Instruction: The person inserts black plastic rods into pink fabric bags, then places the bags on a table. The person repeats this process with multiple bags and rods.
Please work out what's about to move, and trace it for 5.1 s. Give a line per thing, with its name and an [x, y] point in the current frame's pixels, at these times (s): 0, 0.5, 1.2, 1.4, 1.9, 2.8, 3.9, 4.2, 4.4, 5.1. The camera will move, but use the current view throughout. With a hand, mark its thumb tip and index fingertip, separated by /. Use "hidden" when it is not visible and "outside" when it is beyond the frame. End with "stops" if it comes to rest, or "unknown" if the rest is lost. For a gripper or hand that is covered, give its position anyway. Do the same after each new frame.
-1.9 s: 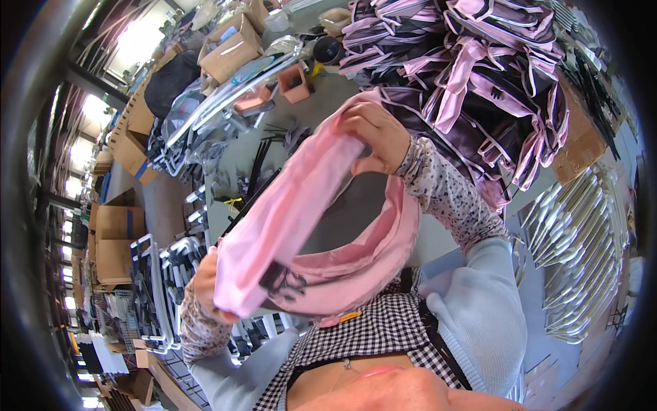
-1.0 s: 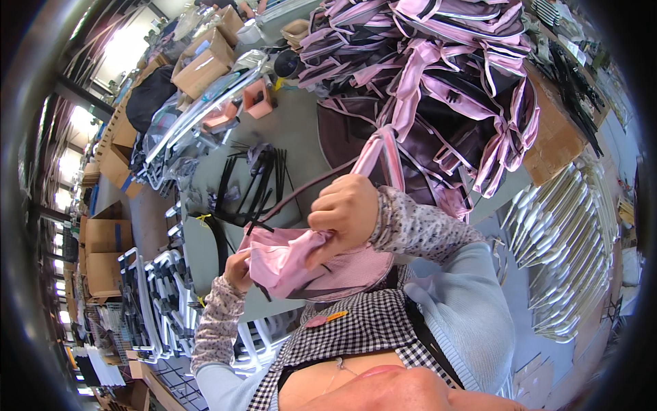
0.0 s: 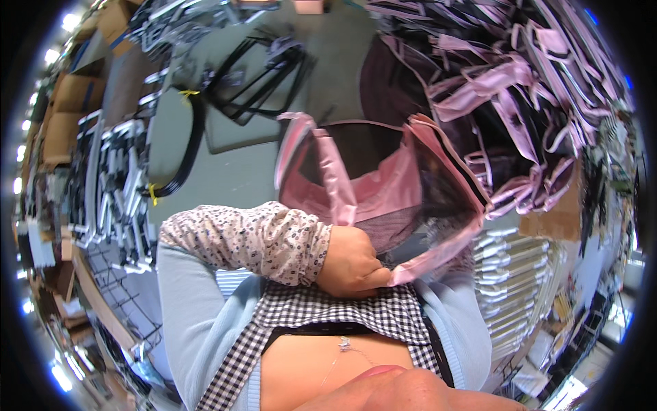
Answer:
pink and black fabric bag: [380, 195] [333, 156] [378, 26] outside [401, 13] [379, 22] stops
pink and black fabric bag: [406, 92] [406, 92] [406, 92] [406, 92] [411, 133] [360, 151] [346, 156] [353, 155] [328, 139] [303, 138]
left hand: [369, 292]/[369, 276] [319, 205]/[333, 184] [353, 86]/[345, 49] [410, 5]/outside [387, 44]/[391, 16] [345, 144]/[327, 128] [326, 169]/[315, 156] [293, 132]/[299, 131] [252, 116]/[260, 115] [230, 118]/[237, 120]
right hand: [439, 131]/[430, 123] [415, 183]/[410, 181] [412, 146]/[416, 127] [437, 179]/[441, 170] [443, 187]/[464, 197] [353, 242]/[348, 211] [350, 191]/[354, 187] [357, 188]/[375, 179] [392, 180]/[391, 180] [368, 166]/[370, 162]

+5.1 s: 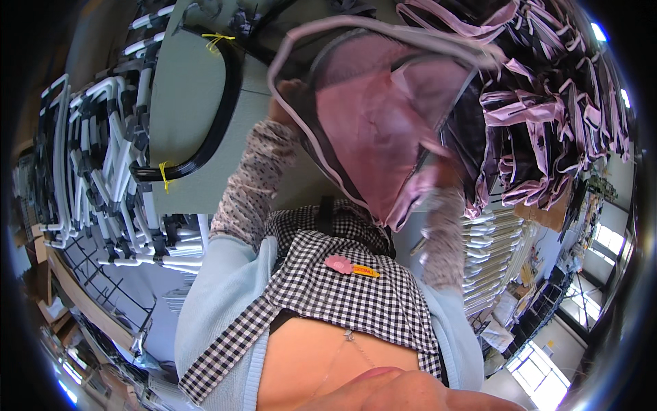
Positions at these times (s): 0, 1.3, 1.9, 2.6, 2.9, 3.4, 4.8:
pink and black fabric bag: [380, 118] [387, 115] [403, 122] [431, 137] [447, 144] [468, 179] [417, 141]
curved black plastic strip: hidden [402, 264] [460, 289] [418, 296] [323, 185] [372, 229] hidden
left hand: [286, 77]/[297, 81] [388, 272]/[410, 254] [450, 294]/[455, 280] [434, 261]/[438, 253] [388, 198]/[386, 190] [365, 249]/[370, 228] [363, 201]/[367, 195]
right hand: [424, 150]/[419, 143] [391, 180]/[387, 181] [393, 180]/[393, 186] [405, 197]/[396, 197] [412, 255]/[407, 226] [498, 166]/[492, 166] [402, 190]/[407, 185]

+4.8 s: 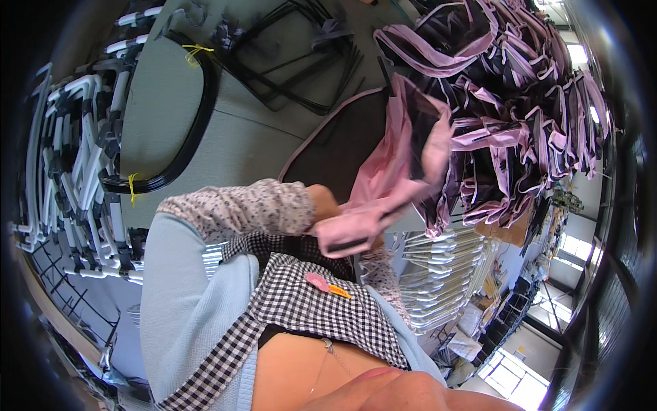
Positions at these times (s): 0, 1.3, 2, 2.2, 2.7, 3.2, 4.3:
pink and black fabric bag: [380, 164] [368, 183] [368, 183] [361, 175] [346, 164] [346, 161] [306, 185]
U-shaped black plastic rod: hidden [317, 204] [334, 228] [314, 264] [219, 162] [221, 211] [210, 183]
left hand: [324, 222]/[328, 216] [239, 148]/[219, 124] [265, 168]/[268, 135] [291, 206]/[311, 182] [221, 193]/[217, 177] [259, 197]/[257, 188] [245, 152]/[248, 147]
right hand: [362, 211]/[368, 207] [428, 181]/[414, 170] [396, 175]/[391, 169] [354, 194]/[356, 191] [293, 206]/[280, 191] [299, 186]/[295, 175] [303, 173]/[313, 162]

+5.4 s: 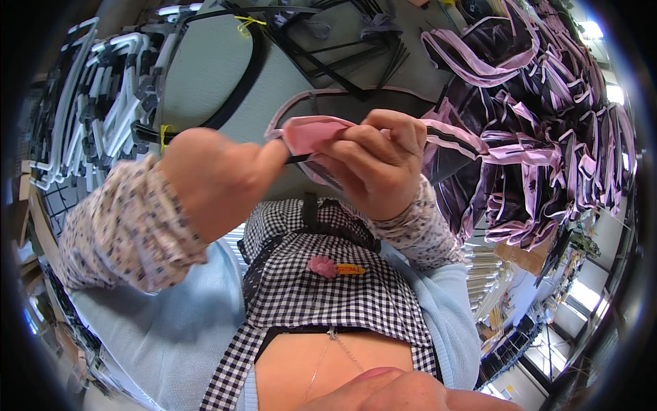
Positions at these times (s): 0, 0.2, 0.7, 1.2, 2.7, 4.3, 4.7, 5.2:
pink and black fabric bag: [370, 134] [363, 137] [389, 149] [394, 175] [475, 210] [408, 153] [477, 225] [469, 248]
U-shaped black plastic rod: [210, 154] [253, 145] [216, 143] [307, 164] [477, 183] hidden hidden hidden
left hand: [260, 174]/[251, 164] [287, 160]/[278, 147] [291, 165]/[284, 156] [304, 214]/[288, 177] [430, 181]/[321, 192] [411, 144]/[375, 148] [464, 342]/[412, 294] [440, 345]/[413, 311]
right hand: [324, 163]/[332, 151] [350, 142]/[364, 134] [337, 166]/[359, 152] [406, 155]/[415, 146] [531, 194]/[542, 202] [416, 159]/[435, 146] [495, 214]/[512, 180] [487, 248]/[502, 224]

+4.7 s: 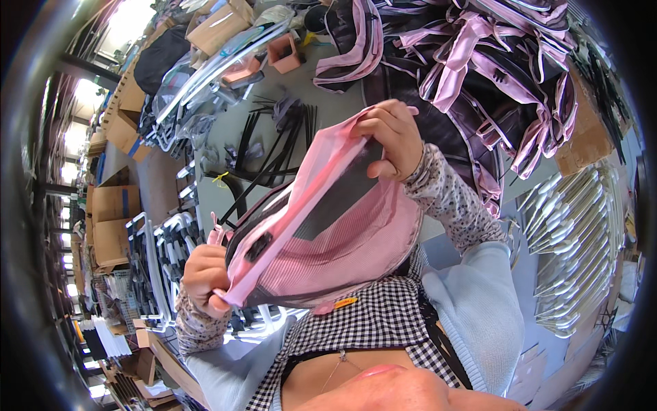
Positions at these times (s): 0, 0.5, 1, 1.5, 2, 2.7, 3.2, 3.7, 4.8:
pink and black fabric bag: [323, 211] [353, 232] [355, 248] [349, 239] [343, 236] [348, 232] [360, 222] [356, 226] [354, 230]
left hand: [222, 309]/[222, 286] [276, 333]/[263, 307] [315, 371]/[280, 343] [304, 356]/[267, 332] [306, 327]/[278, 299] [265, 303]/[243, 290] [250, 291]/[241, 284] [271, 287]/[253, 281] [293, 322]/[268, 304]
right hand: [359, 178]/[359, 130] [363, 220]/[376, 180] [369, 258]/[387, 219] [380, 219]/[403, 189] [353, 271]/[373, 237] [390, 200]/[396, 173] [426, 169]/[427, 154] [393, 218]/[404, 201] [406, 233]/[419, 202]

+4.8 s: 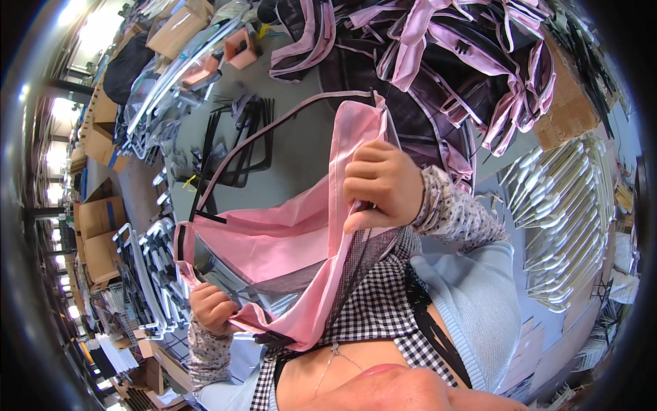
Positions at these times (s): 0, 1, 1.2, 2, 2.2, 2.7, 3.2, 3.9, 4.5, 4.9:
pink and black fabric bag: [298, 231] [328, 204] [326, 199] [329, 178] [336, 190] [327, 185] [308, 82] [305, 25] [282, 32] [282, 32]
pink and black fabric bag: [416, 118] [416, 118] [416, 118] [416, 118] [416, 118] [416, 118] [416, 118] [416, 118] [326, 115] [344, 157]
left hand: [255, 324]/[230, 308] [265, 263]/[244, 271] [288, 274]/[262, 279] [336, 228]/[327, 232] [349, 240]/[338, 242] [328, 231]/[316, 205] [295, 161]/[289, 155] [295, 24]/[268, 9] [341, 162]/[335, 153] [376, 230]/[381, 215]
right hand: [346, 233]/[361, 197] [423, 240]/[418, 187] [392, 171]/[411, 157] [396, 131]/[388, 113] [378, 122]/[368, 111] [365, 135]/[357, 122] [366, 101]/[374, 52] [381, 164]/[385, 137] [363, 167]/[360, 160] [403, 180]/[395, 171]

